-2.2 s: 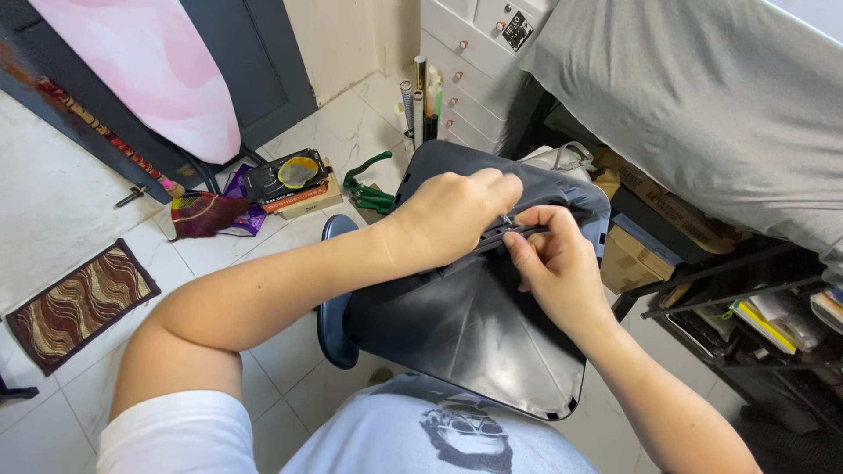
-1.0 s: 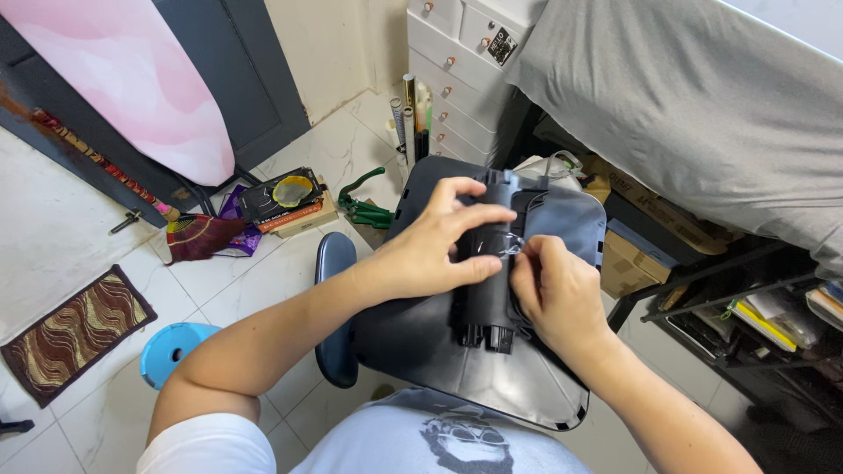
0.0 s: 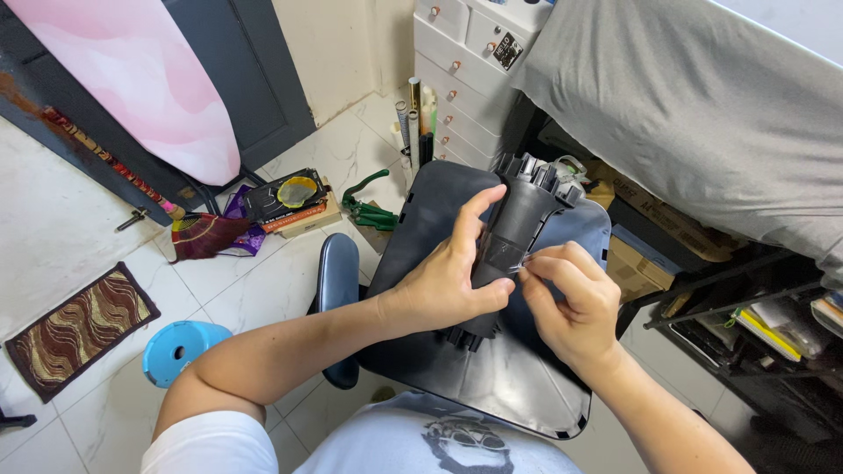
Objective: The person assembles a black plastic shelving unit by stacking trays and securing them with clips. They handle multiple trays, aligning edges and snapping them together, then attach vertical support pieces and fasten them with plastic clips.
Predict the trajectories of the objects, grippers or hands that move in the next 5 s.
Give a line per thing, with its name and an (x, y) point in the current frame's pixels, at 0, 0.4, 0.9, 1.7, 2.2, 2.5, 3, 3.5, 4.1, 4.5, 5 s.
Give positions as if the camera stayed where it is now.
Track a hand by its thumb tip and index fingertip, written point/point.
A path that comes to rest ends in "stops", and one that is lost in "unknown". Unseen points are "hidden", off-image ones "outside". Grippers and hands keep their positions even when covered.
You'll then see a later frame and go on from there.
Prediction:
taped bundle of black plastic shelf supports: (503, 253) (501, 243) (503, 244) (516, 243) (507, 248) (509, 252) (511, 257) (500, 252) (506, 257) (518, 247) (516, 233)
left hand: (505, 290)/(495, 189) (506, 283)/(488, 187) (514, 287)/(497, 189) (511, 294)/(514, 196) (494, 268)/(498, 191) (510, 274)/(504, 195) (506, 290)/(506, 203) (496, 271)/(500, 198) (483, 297)/(505, 217) (505, 302)/(486, 192) (512, 293)/(501, 192)
right hand: (525, 273)/(529, 267) (527, 271)/(528, 251) (523, 269)/(535, 254) (537, 269)/(539, 260) (525, 276)/(538, 258) (523, 275)/(533, 264) (526, 279)/(532, 274) (526, 272)/(534, 234) (528, 270)/(535, 253) (535, 268)/(538, 242) (529, 271)/(563, 226)

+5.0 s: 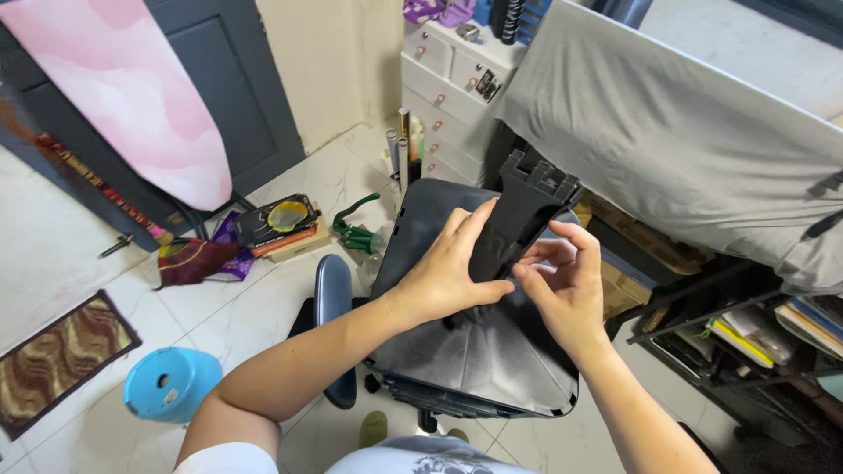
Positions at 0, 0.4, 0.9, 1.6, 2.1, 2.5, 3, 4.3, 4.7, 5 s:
taped bundle of black plastic shelf supports: (508, 237) (509, 243) (507, 250) (514, 265) (515, 265) (516, 269) (508, 257) (501, 254) stops
left hand: (506, 292)/(493, 199) (483, 278)/(498, 207) (489, 289)/(507, 211) (513, 300)/(508, 248) (488, 281)/(496, 263) (492, 283)/(492, 270) (500, 302)/(503, 236) (496, 288)/(488, 227) (496, 294)/(479, 219) (497, 302)/(480, 224)
right hand: (521, 272)/(551, 229) (521, 270)/(533, 241) (524, 273)/(527, 255) (524, 288)/(545, 237) (522, 292)/(546, 237) (520, 298)/(548, 245) (525, 287)/(554, 243) (513, 292)/(519, 277) (510, 285)/(515, 269) (511, 293)/(514, 270)

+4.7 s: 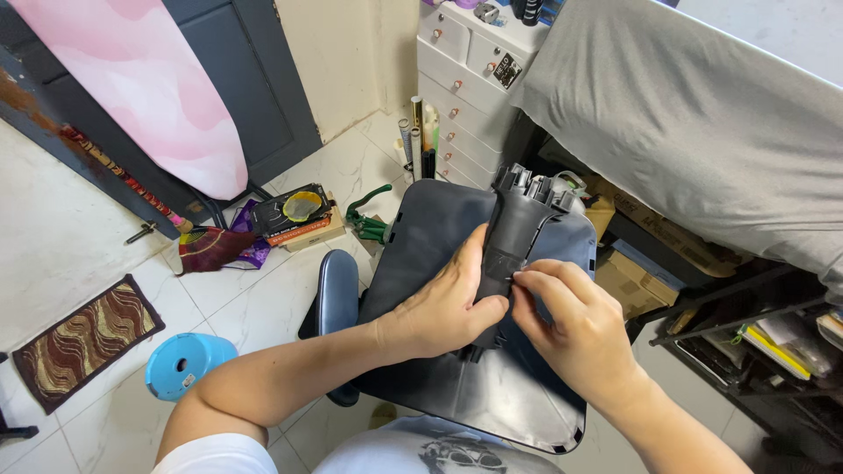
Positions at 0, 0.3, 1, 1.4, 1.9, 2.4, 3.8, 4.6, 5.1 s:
taped bundle of black plastic shelf supports: (504, 261) (504, 264) (511, 268) (508, 266) (509, 261) (493, 263) (487, 221) (489, 204) (485, 216)
left hand: (500, 302)/(486, 221) (501, 309)/(487, 226) (501, 322)/(487, 235) (504, 314)/(485, 230) (508, 316)/(485, 230) (480, 289)/(483, 230) (485, 256)/(469, 205) (484, 229)/(483, 215) (472, 233)/(471, 225)
right hand: (514, 293)/(521, 277) (516, 302)/(520, 279) (544, 269)/(549, 263) (527, 290)/(531, 273) (524, 284)/(534, 271) (529, 268)/(523, 261) (505, 278)/(513, 251) (504, 229)/(510, 213) (499, 243)/(502, 223)

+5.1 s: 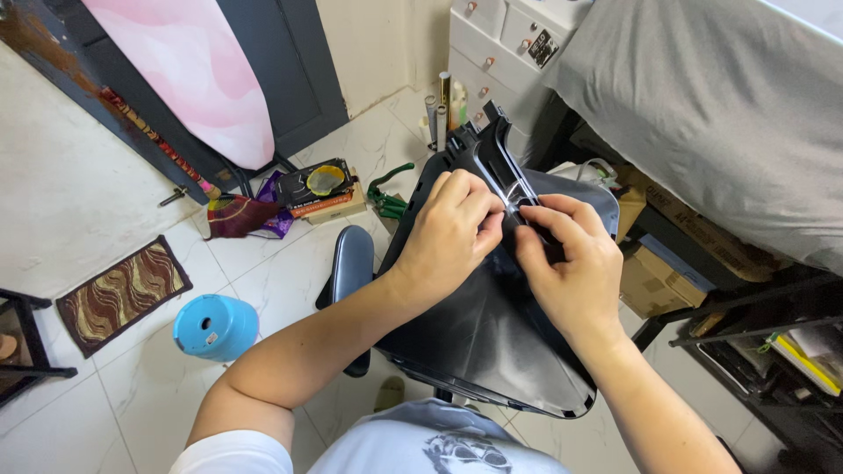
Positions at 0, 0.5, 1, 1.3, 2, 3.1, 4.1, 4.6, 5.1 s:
left hand: (496, 218)/(496, 209) (497, 229)/(495, 216) (505, 218)/(499, 207) (502, 225)/(496, 212) (511, 218)/(505, 211) (500, 225)/(495, 216) (508, 227)/(503, 218) (513, 227)/(506, 222) (513, 236)/(507, 223)
right hand: (523, 229)/(528, 209) (516, 239)/(519, 217) (518, 225)/(519, 213) (515, 225)/(517, 213) (523, 220)/(525, 211) (528, 233)/(533, 222) (524, 237)/(525, 223) (521, 232)/(532, 222) (526, 238)/(532, 229)

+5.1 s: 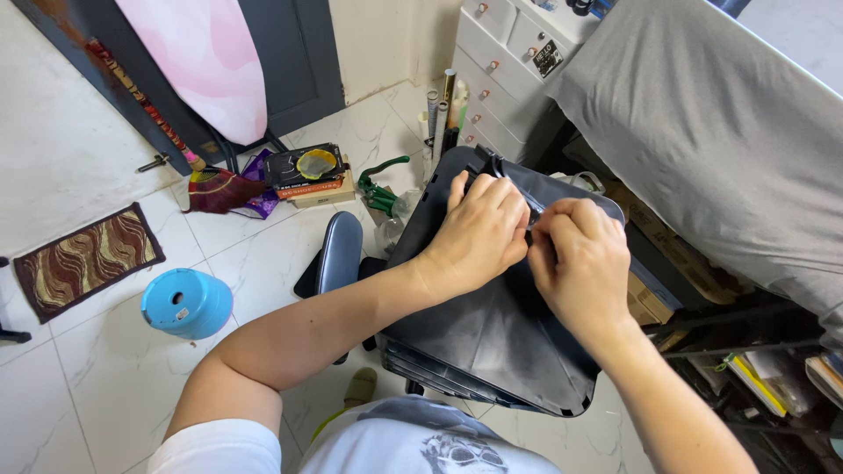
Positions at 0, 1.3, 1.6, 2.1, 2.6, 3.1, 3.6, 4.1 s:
taped bundle of black plastic shelf supports: (529, 211) (530, 223) (533, 223) (528, 223) (532, 218) (531, 218) (524, 222) (518, 230)
left hand: (521, 236)/(517, 223) (523, 245)/(514, 230) (521, 238)/(514, 235) (516, 239)/(511, 225) (520, 234)/(515, 225) (526, 242)/(516, 228) (515, 233)/(506, 224) (498, 243)/(514, 211)

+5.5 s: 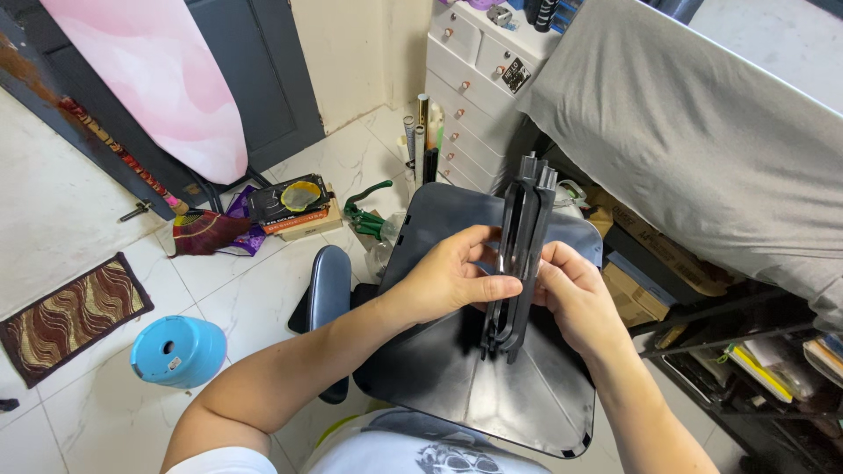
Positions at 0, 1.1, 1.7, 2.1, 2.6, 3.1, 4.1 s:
taped bundle of black plastic shelf supports: (516, 258) (515, 254) (514, 262) (515, 262) (502, 281) (500, 309) (499, 321)
left hand: (512, 285)/(520, 241) (525, 298)/(497, 225) (515, 301)/(495, 229) (516, 304)/(497, 232) (519, 270)/(500, 247) (509, 292)/(517, 285) (518, 300)/(518, 297)
right hand: (540, 261)/(530, 263) (544, 276)/(552, 251) (545, 277)/(543, 265) (541, 278)/(542, 271) (532, 285)/(536, 280) (527, 298)/(532, 291) (529, 306)/(532, 307)

